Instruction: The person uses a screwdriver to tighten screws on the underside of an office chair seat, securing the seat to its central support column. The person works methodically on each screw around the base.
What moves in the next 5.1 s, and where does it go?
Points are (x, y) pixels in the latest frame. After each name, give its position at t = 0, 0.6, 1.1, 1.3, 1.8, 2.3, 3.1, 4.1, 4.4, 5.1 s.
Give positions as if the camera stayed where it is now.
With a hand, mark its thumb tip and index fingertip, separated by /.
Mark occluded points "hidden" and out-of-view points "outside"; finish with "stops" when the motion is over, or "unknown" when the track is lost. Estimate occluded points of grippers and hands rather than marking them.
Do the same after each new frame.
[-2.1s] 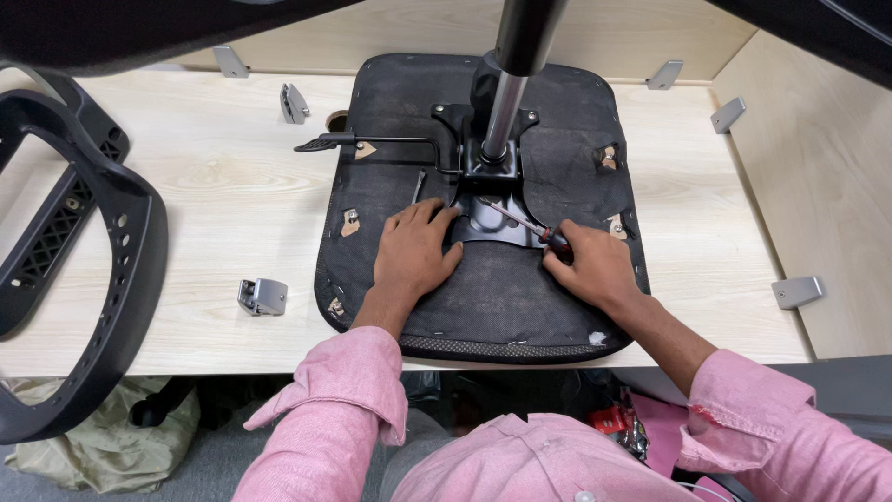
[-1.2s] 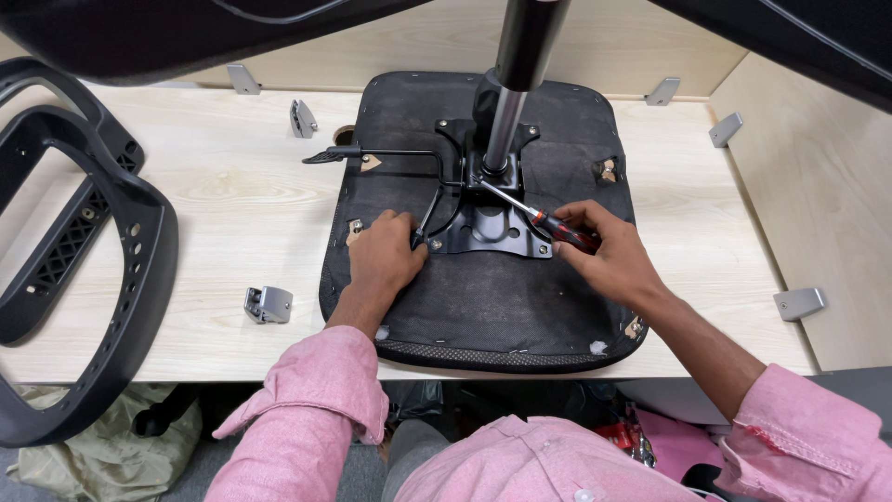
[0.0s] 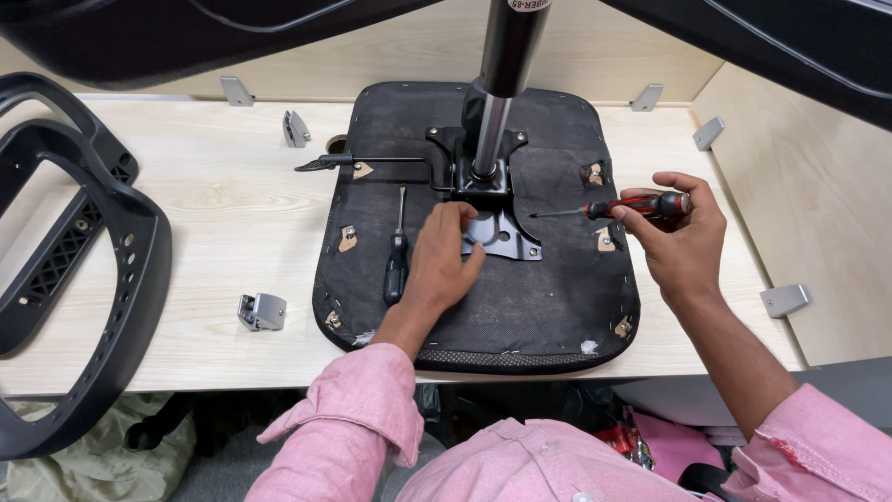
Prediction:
red and black screwdriver: (608, 209) (588, 214) (588, 215) (589, 217) (590, 218) (585, 220) (568, 211) (568, 200) stops
left hand: (479, 244)/(469, 214) (495, 278)/(497, 230) (494, 290)/(518, 237) (495, 292)/(519, 240) (498, 296)/(520, 236) (502, 299)/(521, 236) (517, 300)/(521, 236) (518, 289)/(522, 230) (522, 271)/(532, 235) (537, 249)/(527, 244)
right hand: (621, 211)/(654, 179) (603, 200)/(622, 179) (599, 201)/(616, 176) (601, 203)/(616, 178) (602, 204)/(618, 178) (596, 208)/(610, 181) (567, 194)/(580, 173) (582, 185)/(591, 141) (576, 181)/(584, 145) (575, 186)/(592, 138)

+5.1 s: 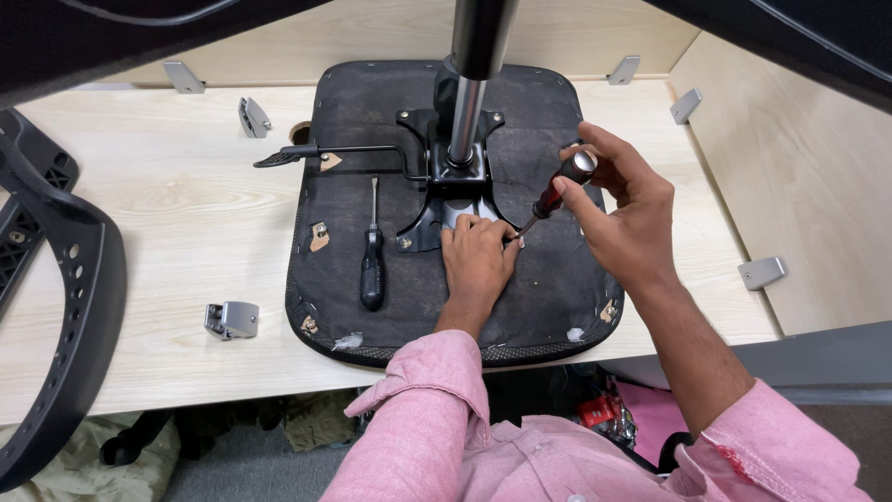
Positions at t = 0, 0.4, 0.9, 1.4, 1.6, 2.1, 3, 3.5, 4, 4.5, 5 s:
red and black screwdriver: (552, 197) (549, 200) (555, 195) (556, 193) (557, 191) (557, 194) (557, 188) (551, 183) (552, 175) (548, 179) (545, 176)
right hand: (560, 184)/(578, 132) (547, 182)/(559, 142) (559, 171)/(566, 140) (562, 173)/(572, 136) (574, 180)/(571, 129) (573, 174)/(570, 137) (573, 176)/(578, 125) (566, 163)/(577, 115) (567, 163)/(577, 111) (570, 159)/(567, 122) (568, 157)/(575, 117)

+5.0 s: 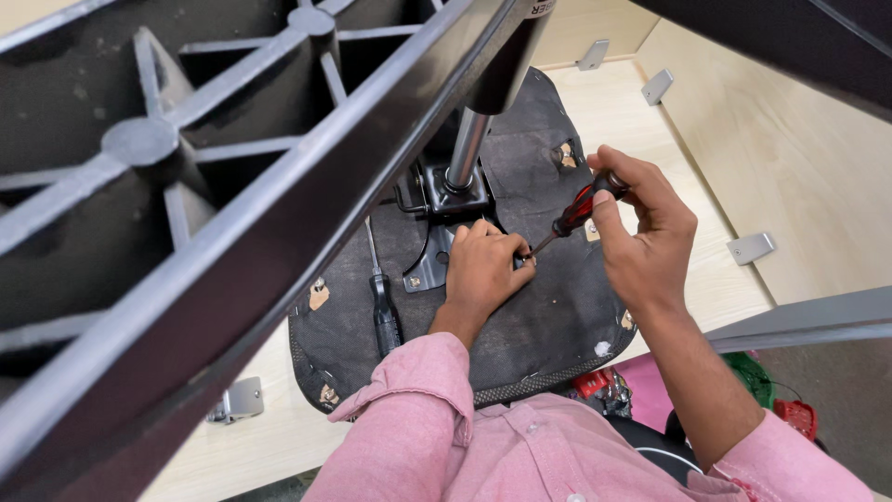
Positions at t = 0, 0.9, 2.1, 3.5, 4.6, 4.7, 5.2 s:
red and black screwdriver: (573, 216) (564, 216) (556, 211) (563, 212) (549, 208) (553, 203) (560, 208)
right hand: (596, 194)/(601, 151) (574, 192)/(583, 154) (563, 193)/(571, 155) (580, 196)/(588, 163) (558, 194)/(565, 158) (575, 192)/(574, 160) (580, 191)/(588, 153)

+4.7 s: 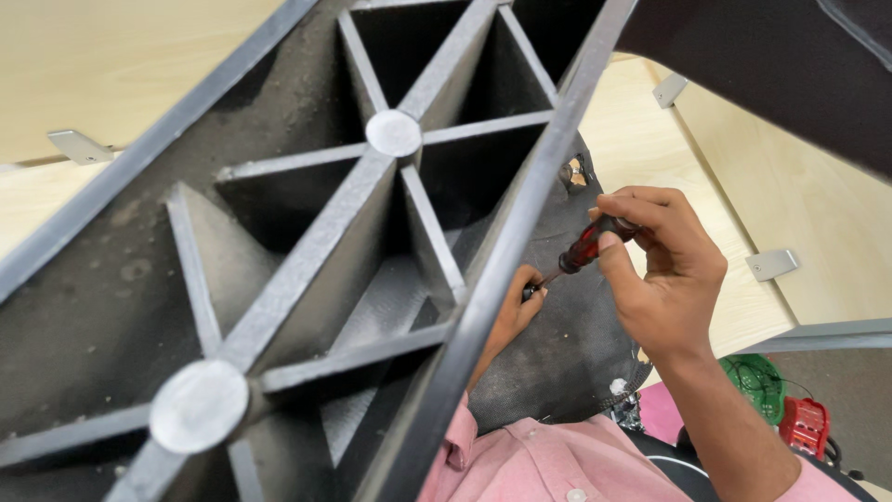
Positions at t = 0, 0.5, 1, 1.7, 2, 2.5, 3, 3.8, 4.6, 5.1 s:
red and black screwdriver: (580, 251) (587, 255) (593, 254) (587, 248) (587, 250) (583, 249) (598, 248) (606, 258) (618, 281) (619, 279)
right hand: (604, 238)/(605, 204) (610, 237)/(622, 196) (621, 241)/(620, 197) (614, 234)/(615, 194) (595, 229)/(602, 188) (602, 235)/(611, 192) (620, 230)/(624, 190) (635, 247)/(646, 202) (636, 262)/(646, 219) (641, 262)/(638, 225)

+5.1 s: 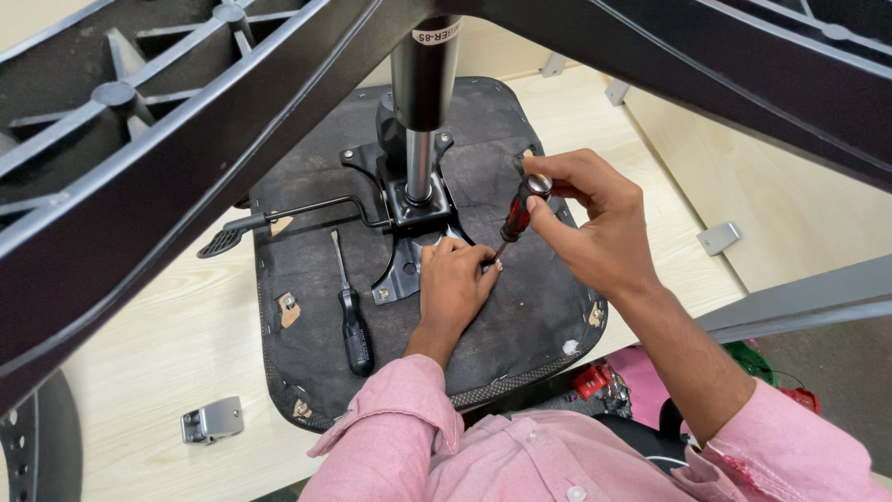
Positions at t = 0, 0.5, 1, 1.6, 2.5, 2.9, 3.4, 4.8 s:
red and black screwdriver: (519, 216) (521, 223) (527, 235) (518, 233) (517, 223) (520, 225) (529, 237) (524, 225)
right hand: (535, 201)/(526, 168) (535, 209)/(522, 172) (535, 220)/(524, 188) (508, 211)/(513, 182) (515, 210)/(507, 181) (525, 210)/(513, 178) (528, 218)/(531, 187) (532, 204)/(542, 149)

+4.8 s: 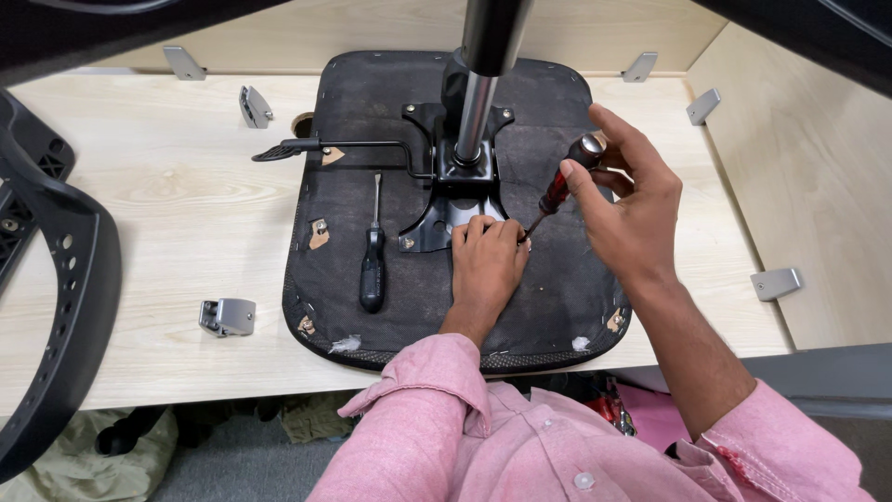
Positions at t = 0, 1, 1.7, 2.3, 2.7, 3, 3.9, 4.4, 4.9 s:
red and black screwdriver: (556, 190) (566, 197) (570, 194) (571, 197) (573, 197) (577, 193) (579, 196) (572, 192) (580, 197)
right hand: (568, 168)/(591, 114) (577, 177)/(593, 131) (577, 171)/(586, 137) (595, 174)/(604, 130) (584, 175)/(596, 141) (597, 178)/(600, 137) (602, 179)/(609, 132) (588, 178)/(595, 133) (601, 181)/(602, 138)

